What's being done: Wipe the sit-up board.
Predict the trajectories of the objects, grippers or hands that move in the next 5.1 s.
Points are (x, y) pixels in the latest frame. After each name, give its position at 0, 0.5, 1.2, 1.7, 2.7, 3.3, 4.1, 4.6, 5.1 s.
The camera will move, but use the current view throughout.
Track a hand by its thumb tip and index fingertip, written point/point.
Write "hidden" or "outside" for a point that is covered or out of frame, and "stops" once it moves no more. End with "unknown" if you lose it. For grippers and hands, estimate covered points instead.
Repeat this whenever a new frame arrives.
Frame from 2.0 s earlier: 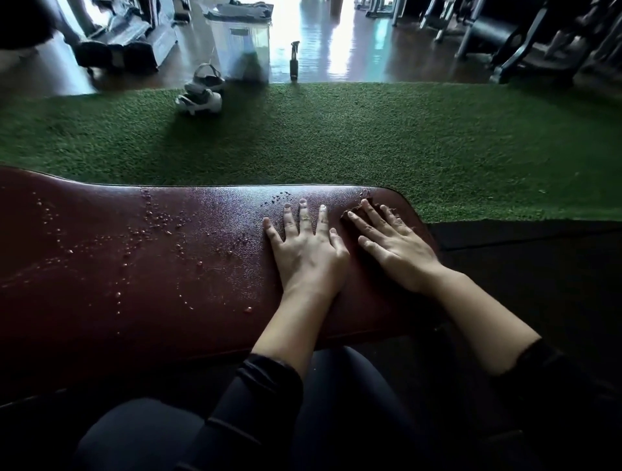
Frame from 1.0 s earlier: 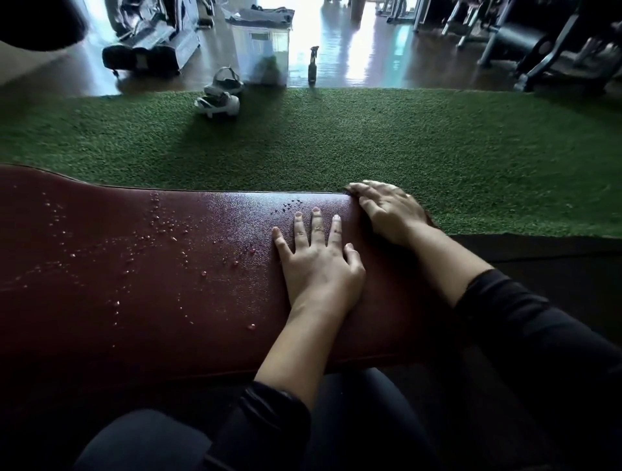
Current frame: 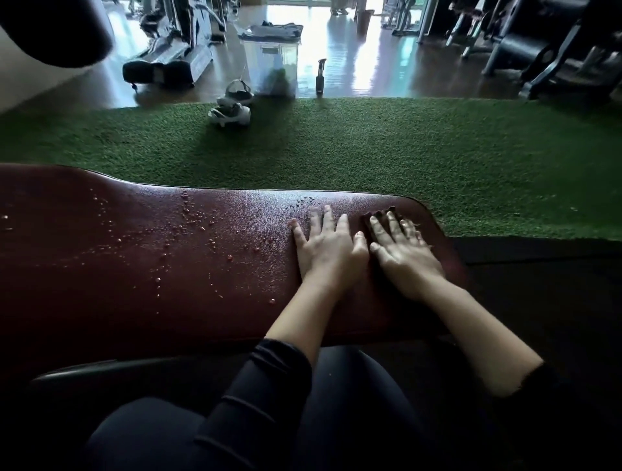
small dark brown cloth: (388, 229) (356, 254) (313, 280) (298, 291) (265, 244) (314, 208) (260, 208) (270, 223) (295, 242)
left hand: (359, 232)/(342, 207) (241, 256)/(238, 223) (228, 252)/(230, 222) (222, 250)/(225, 220) (219, 224)/(217, 197) (218, 223)/(216, 195) (218, 223)/(216, 195) (218, 223)/(215, 196) (207, 238)/(203, 209)
right hand: (373, 243)/(375, 214) (340, 265)/(336, 229) (314, 306)/(297, 267) (300, 317)/(279, 281) (251, 273)/(235, 235) (301, 213)/(300, 190) (243, 212)/(243, 184) (262, 232)/(251, 205) (272, 250)/(276, 217)

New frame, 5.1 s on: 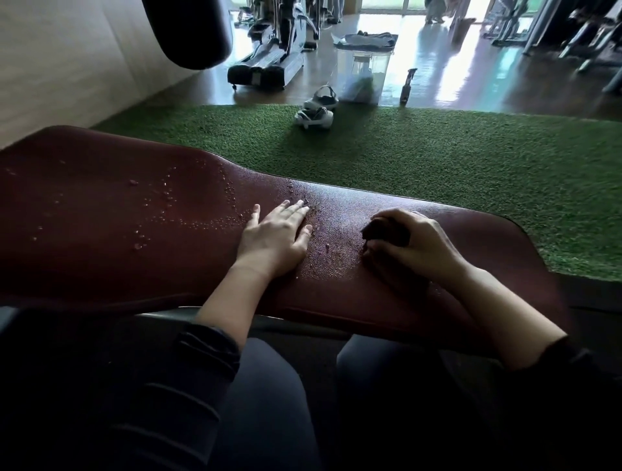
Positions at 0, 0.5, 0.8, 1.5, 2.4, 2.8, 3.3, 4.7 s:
small dark brown cloth: (388, 241) (379, 253) (369, 255) (321, 286) (268, 275) (292, 236) (264, 212) (286, 174)
left hand: (308, 225)/(306, 200) (308, 224)/(306, 200) (295, 225)/(293, 200) (251, 221)/(257, 200) (243, 220)/(251, 200) (248, 213)/(247, 192) (239, 203)/(242, 182) (232, 203)/(229, 179)
right hand: (366, 245)/(372, 216) (359, 251)/(351, 233) (356, 255)/(352, 225) (311, 299)/(298, 268) (260, 293)/(244, 257) (281, 248)/(276, 212) (258, 221)/(249, 199) (278, 180)/(280, 163)

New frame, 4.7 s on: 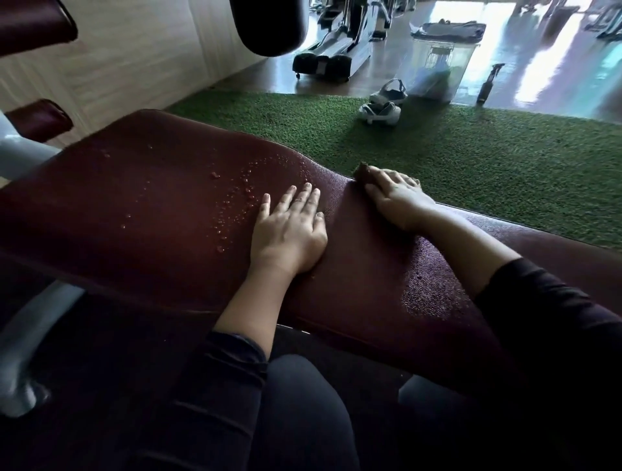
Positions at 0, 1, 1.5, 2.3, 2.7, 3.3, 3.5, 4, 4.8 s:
small dark brown cloth: (373, 181) (347, 221) (326, 226) (287, 224) (273, 281) (286, 262) (254, 215) (285, 220) (299, 163)
left hand: (317, 209)/(313, 181) (236, 223)/(239, 196) (224, 222)/(227, 194) (203, 216)/(216, 193) (193, 213)/(206, 199) (178, 205)/(197, 193) (175, 204)/(196, 193) (211, 209)/(209, 183) (221, 198)/(216, 171)
right hand: (365, 187)/(367, 167) (327, 246)/(322, 202) (308, 248)/(301, 212) (267, 234)/(260, 202) (267, 302)/(243, 263) (285, 278)/(261, 240) (238, 227)/(229, 196) (281, 232)/(263, 198) (281, 168)/(284, 145)

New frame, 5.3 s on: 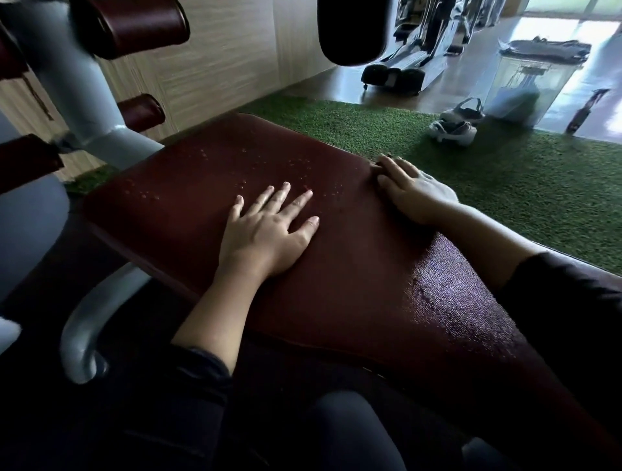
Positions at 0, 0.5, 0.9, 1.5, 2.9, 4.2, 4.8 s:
small dark brown cloth: (392, 175) (381, 237) (364, 226) (311, 199) (342, 177) (285, 197) (272, 207)
left hand: (315, 215)/(310, 185) (314, 215)/(310, 187) (312, 213)/(307, 186) (281, 185)/(282, 156) (269, 176)/(276, 149) (266, 173)/(269, 155) (209, 200)/(226, 177)
right hand: (378, 178)/(378, 155) (355, 245)/(353, 208) (346, 237)/(339, 199) (304, 213)/(307, 179) (323, 186)/(326, 159) (262, 205)/(268, 174) (246, 216)/(255, 180)

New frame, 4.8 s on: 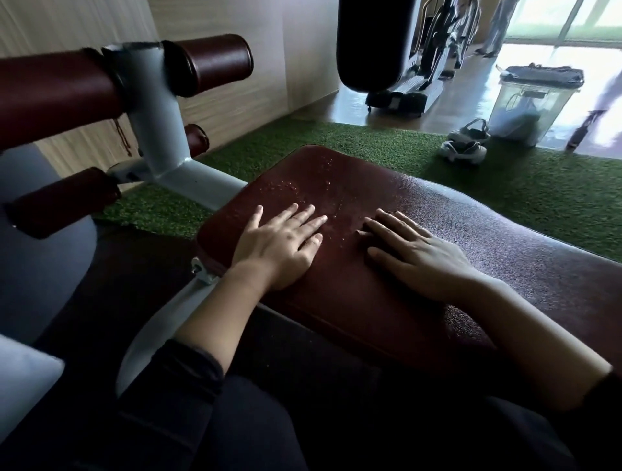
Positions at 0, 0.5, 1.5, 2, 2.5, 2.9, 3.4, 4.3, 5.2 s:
small dark brown cloth: (389, 239) (387, 277) (348, 277) (347, 223) (353, 173) (334, 190) (343, 192) (336, 161) (323, 158)
left hand: (319, 233)/(326, 210) (311, 230)/(322, 211) (301, 217)/(311, 207) (296, 203)/(292, 181) (294, 200)/(293, 177) (295, 201)/(291, 175) (293, 200)/(285, 172) (272, 199)/(263, 172) (257, 199)/(239, 173)
right hand: (368, 249)/(362, 213) (381, 304)/(356, 262) (351, 306)/(319, 272) (341, 242)/(320, 214) (336, 181)/(334, 157) (317, 202)/(316, 173) (329, 201)/(334, 173) (320, 170)/(320, 150) (314, 164)/(305, 144)

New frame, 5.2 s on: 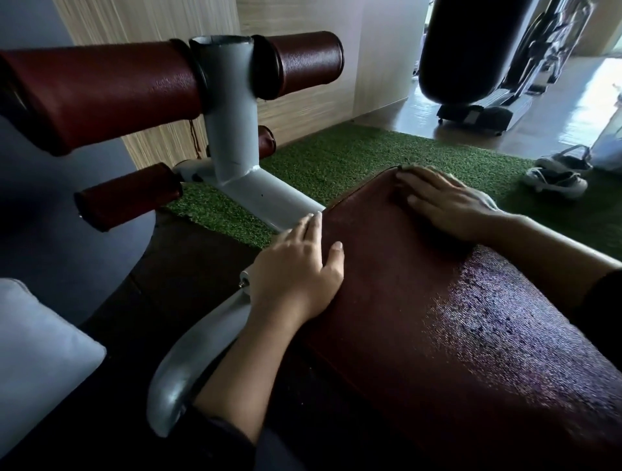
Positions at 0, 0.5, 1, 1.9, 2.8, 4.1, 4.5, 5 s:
small dark brown cloth: (418, 189) (408, 198) (379, 231) (409, 287) (340, 268) (281, 287) (315, 230) (285, 268)
left hand: (336, 236)/(317, 199) (336, 236)/(317, 199) (330, 234)/(316, 200) (303, 247)/(307, 226) (300, 226)/(318, 235) (366, 318)/(346, 258) (340, 231)/(320, 204) (336, 287)/(319, 249)
right hand: (406, 196)/(397, 169) (402, 214)/(383, 186) (380, 254)/(354, 217) (407, 316)/(374, 264) (341, 239)/(324, 217) (411, 265)/(402, 238) (412, 266)/(402, 238) (405, 273)/(387, 238)

